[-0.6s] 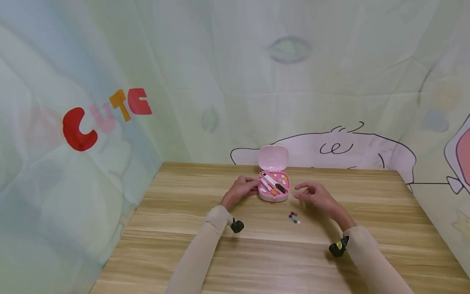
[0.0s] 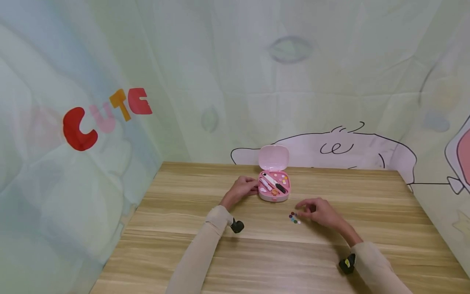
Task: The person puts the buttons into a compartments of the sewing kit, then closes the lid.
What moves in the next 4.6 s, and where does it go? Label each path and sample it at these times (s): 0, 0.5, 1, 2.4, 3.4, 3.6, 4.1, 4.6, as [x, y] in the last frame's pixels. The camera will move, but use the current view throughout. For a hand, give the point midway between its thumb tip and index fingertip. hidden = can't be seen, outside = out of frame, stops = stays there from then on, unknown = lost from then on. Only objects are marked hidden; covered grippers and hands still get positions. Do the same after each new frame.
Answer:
mauve button: [296, 214] [295, 214] [296, 213] [293, 196] [284, 173] [283, 173] [280, 177] [280, 177]
right hand: [287, 209] [287, 213] [286, 214] [283, 195] [277, 172] [277, 172] [279, 174] [283, 187]

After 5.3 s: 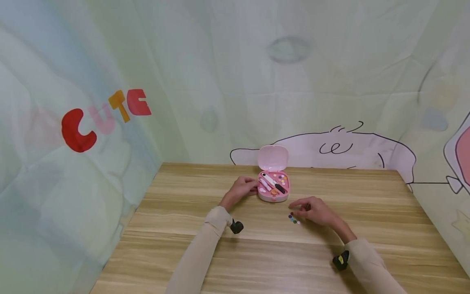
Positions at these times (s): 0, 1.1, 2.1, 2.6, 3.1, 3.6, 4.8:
dark red button: [292, 213] [291, 214] [294, 213] [292, 210] [289, 195] [287, 184] [284, 178]
right hand: [282, 209] [281, 213] [284, 213] [283, 206] [278, 196] [277, 185] [276, 172]

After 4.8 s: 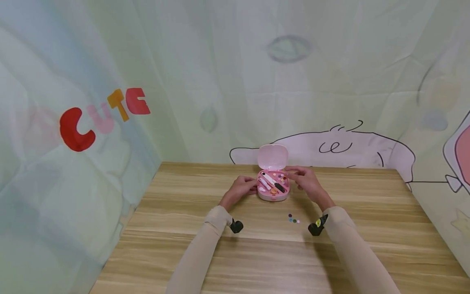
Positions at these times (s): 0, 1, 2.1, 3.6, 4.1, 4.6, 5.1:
white button: [298, 221] [298, 221] [296, 220] [297, 206] [293, 193] [288, 180] [283, 173]
right hand: [276, 171] [284, 198] [287, 219] [288, 204] [283, 191] [279, 178] [275, 171]

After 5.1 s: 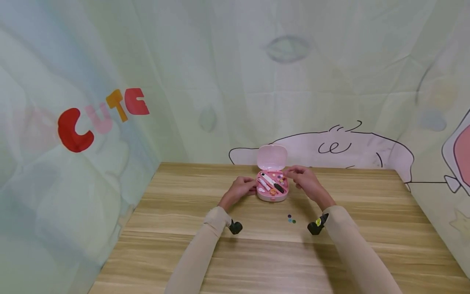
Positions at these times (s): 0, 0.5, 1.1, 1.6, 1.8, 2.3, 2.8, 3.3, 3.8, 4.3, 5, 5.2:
green button: [294, 221] [294, 221] [294, 221] [294, 221] [294, 221] [293, 220] [293, 219] [292, 214] [292, 199] [287, 186] [280, 175] [280, 175]
right hand: [275, 172] [273, 171] [279, 187] [283, 208] [283, 215] [283, 219] [284, 220] [284, 211] [283, 198] [277, 186] [272, 173] [273, 173]

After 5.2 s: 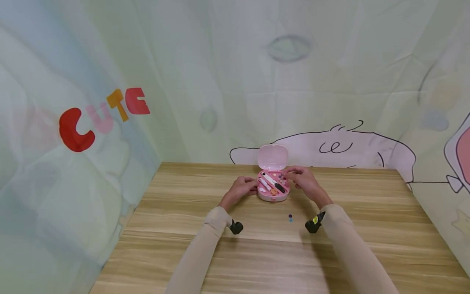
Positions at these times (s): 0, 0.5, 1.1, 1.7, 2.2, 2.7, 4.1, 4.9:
dark purple button: [290, 216] [290, 216] [290, 216] [290, 216] [289, 215] [290, 215] [290, 191] [284, 173]
right hand: [274, 173] [274, 170] [281, 182] [280, 204] [279, 212] [279, 212] [281, 188] [276, 172]

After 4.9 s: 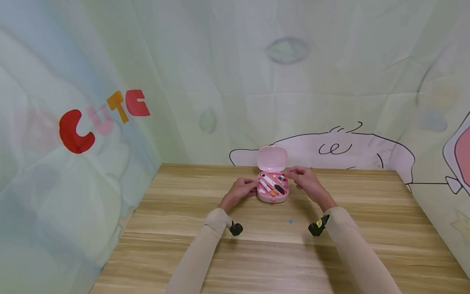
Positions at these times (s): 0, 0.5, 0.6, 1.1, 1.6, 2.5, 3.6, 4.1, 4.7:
right hand: [276, 173] [274, 171] [273, 170] [273, 170] [278, 178] [276, 217] [283, 223] [284, 223] [282, 214]

